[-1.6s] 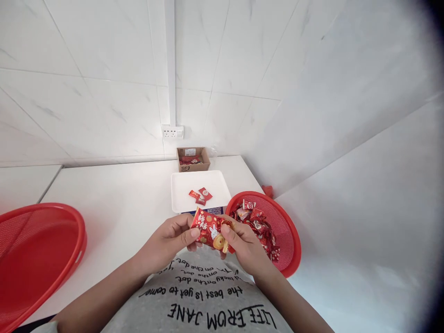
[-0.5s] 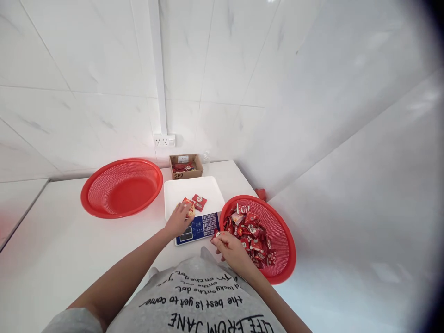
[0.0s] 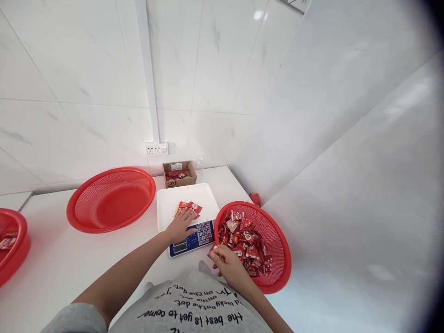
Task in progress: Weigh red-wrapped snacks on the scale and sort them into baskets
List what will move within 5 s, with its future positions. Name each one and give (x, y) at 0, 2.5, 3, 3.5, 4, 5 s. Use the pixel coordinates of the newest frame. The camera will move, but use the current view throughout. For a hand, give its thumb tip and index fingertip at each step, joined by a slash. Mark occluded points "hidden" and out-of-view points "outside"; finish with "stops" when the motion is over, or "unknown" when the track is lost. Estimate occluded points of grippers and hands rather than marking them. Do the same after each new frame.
large red and yellow snack packet: (182, 209) (187, 212) (187, 212) (187, 212) (185, 210) (119, 227)
small orange-red candy packet: hidden (187, 250) (185, 251) (193, 254) (222, 235) hidden
small dark red snack packet: (213, 253) (184, 242) (182, 242) (191, 242) (222, 230) (229, 239)
left hand: (198, 230)/(198, 215) (183, 242)/(189, 245) (180, 242)/(185, 243) (194, 240)/(195, 241) (199, 228)/(197, 216) (143, 222)/(138, 217)

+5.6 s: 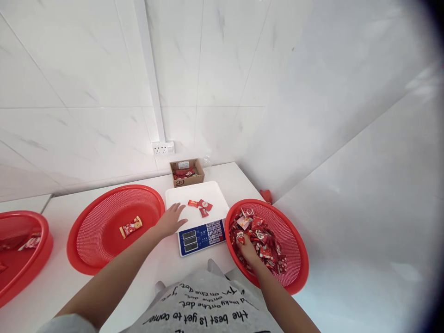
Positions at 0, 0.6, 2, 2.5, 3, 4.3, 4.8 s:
bunch of small red snack packets: (202, 206) (205, 207) (204, 207) (179, 201) (141, 235) stops
small dark red snack packet: (240, 238) (241, 238) (240, 238) (240, 238) (241, 239) (181, 205) (181, 205)
left hand: (186, 219)/(185, 207) (202, 214)/(206, 208) (205, 212)/(203, 207) (181, 203)/(178, 202) (160, 239)/(155, 232) (151, 247)/(151, 237) (146, 248)/(148, 238)
right hand: (236, 240)/(236, 235) (236, 240)/(236, 234) (236, 240)/(236, 233) (236, 240)/(236, 234) (238, 241)/(237, 235) (212, 212)/(217, 200) unknown

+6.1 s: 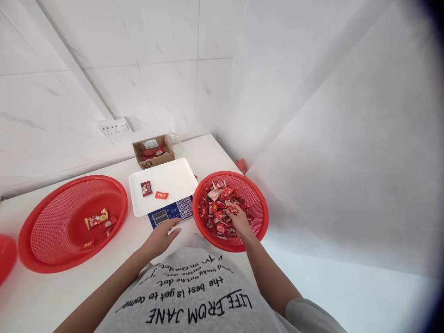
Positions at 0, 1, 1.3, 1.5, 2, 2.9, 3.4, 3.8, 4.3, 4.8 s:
red and white patterned snack packet: hidden hidden hidden hidden hidden (175, 208) (166, 199) stops
handful of red snack packets: hidden (216, 217) (206, 233) (207, 243) (215, 225) (170, 223) (156, 226) (159, 229) (174, 228) (168, 222)
left hand: (181, 227)/(183, 220) (168, 191)/(163, 183) (160, 194)/(148, 181) (164, 190)/(157, 178) (163, 183)/(168, 176) (174, 214)/(169, 217) (159, 221)/(156, 223) (162, 225)/(158, 224) (172, 224)/(173, 222) (170, 215)/(171, 215)
right hand: (226, 209)/(226, 205) (210, 217)/(212, 212) (203, 224)/(206, 219) (204, 233)/(208, 227) (208, 224)/(212, 218) (171, 209)/(171, 203) (171, 198)/(172, 192) (166, 217)/(164, 213) (177, 227)/(176, 222) (213, 217)/(213, 213)

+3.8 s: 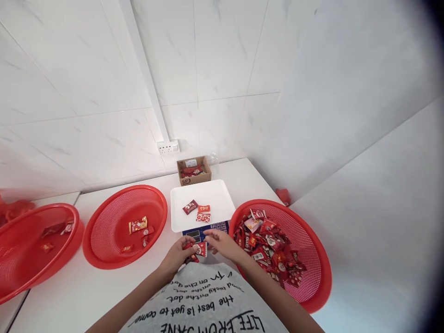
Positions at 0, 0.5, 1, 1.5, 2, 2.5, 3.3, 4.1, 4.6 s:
handful of red snack packets: (197, 250) (212, 253) (206, 244) (201, 244) (200, 246) (200, 249) (202, 250) (201, 252) (204, 253)
left hand: (201, 246)/(195, 243) (212, 248)/(210, 246) (209, 236)/(209, 237) (203, 234)/(204, 235) (201, 236)/(202, 237) (201, 238)/(202, 239) (203, 239)/(204, 240) (203, 241)/(203, 244) (206, 242)/(206, 245)
right hand: (204, 238)/(201, 233) (217, 252)/(215, 247) (254, 251)/(252, 245) (256, 264)/(249, 248) (262, 251)/(260, 244) (250, 255)/(240, 237) (264, 240)/(263, 233) (255, 245)/(255, 235) (253, 248)/(249, 235)

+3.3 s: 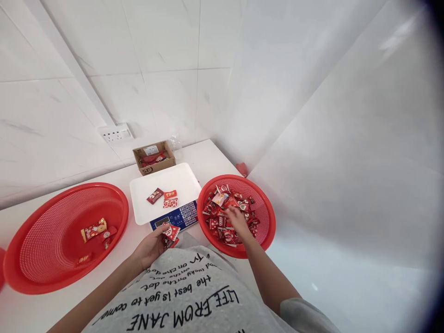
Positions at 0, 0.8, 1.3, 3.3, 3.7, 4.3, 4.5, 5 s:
pale orange and white snack packet: (220, 199) (220, 199) (220, 199) (220, 199) (220, 199) (223, 195) (209, 192) (175, 186)
left hand: (171, 225)/(172, 226) (170, 227)/(171, 230) (174, 226)/(174, 230) (169, 225)/(169, 235) (171, 226)/(171, 227) stops
right hand: (228, 210)/(227, 205) (221, 216)/(221, 209) (220, 220)/(216, 210) unknown

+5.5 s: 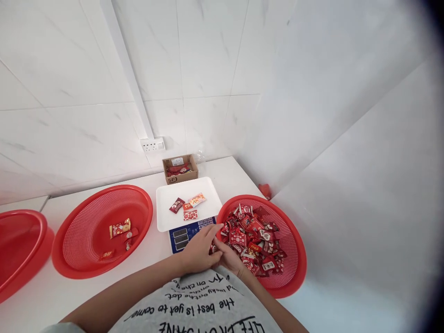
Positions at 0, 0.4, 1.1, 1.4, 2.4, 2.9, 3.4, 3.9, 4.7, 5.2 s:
handful of red snack packets: (214, 248) (238, 242) (238, 237) hidden hidden hidden hidden hidden hidden hidden
left hand: (218, 253)/(224, 226) (195, 219)/(195, 206) (194, 230)/(193, 217) (182, 237)/(181, 225) (181, 240)/(179, 229) (182, 242)/(181, 231) (187, 244)/(186, 234) (189, 243)/(190, 234) (196, 245)/(195, 234) (197, 244)/(197, 234)
right hand: (211, 234)/(199, 237) (238, 232)/(234, 232) (245, 237)/(241, 229) (244, 249)/(237, 248) (245, 247)/(243, 245) (236, 261)/(230, 260) (248, 241)/(248, 227) (239, 246)/(236, 233) (249, 247)/(249, 235) (248, 246)/(249, 235)

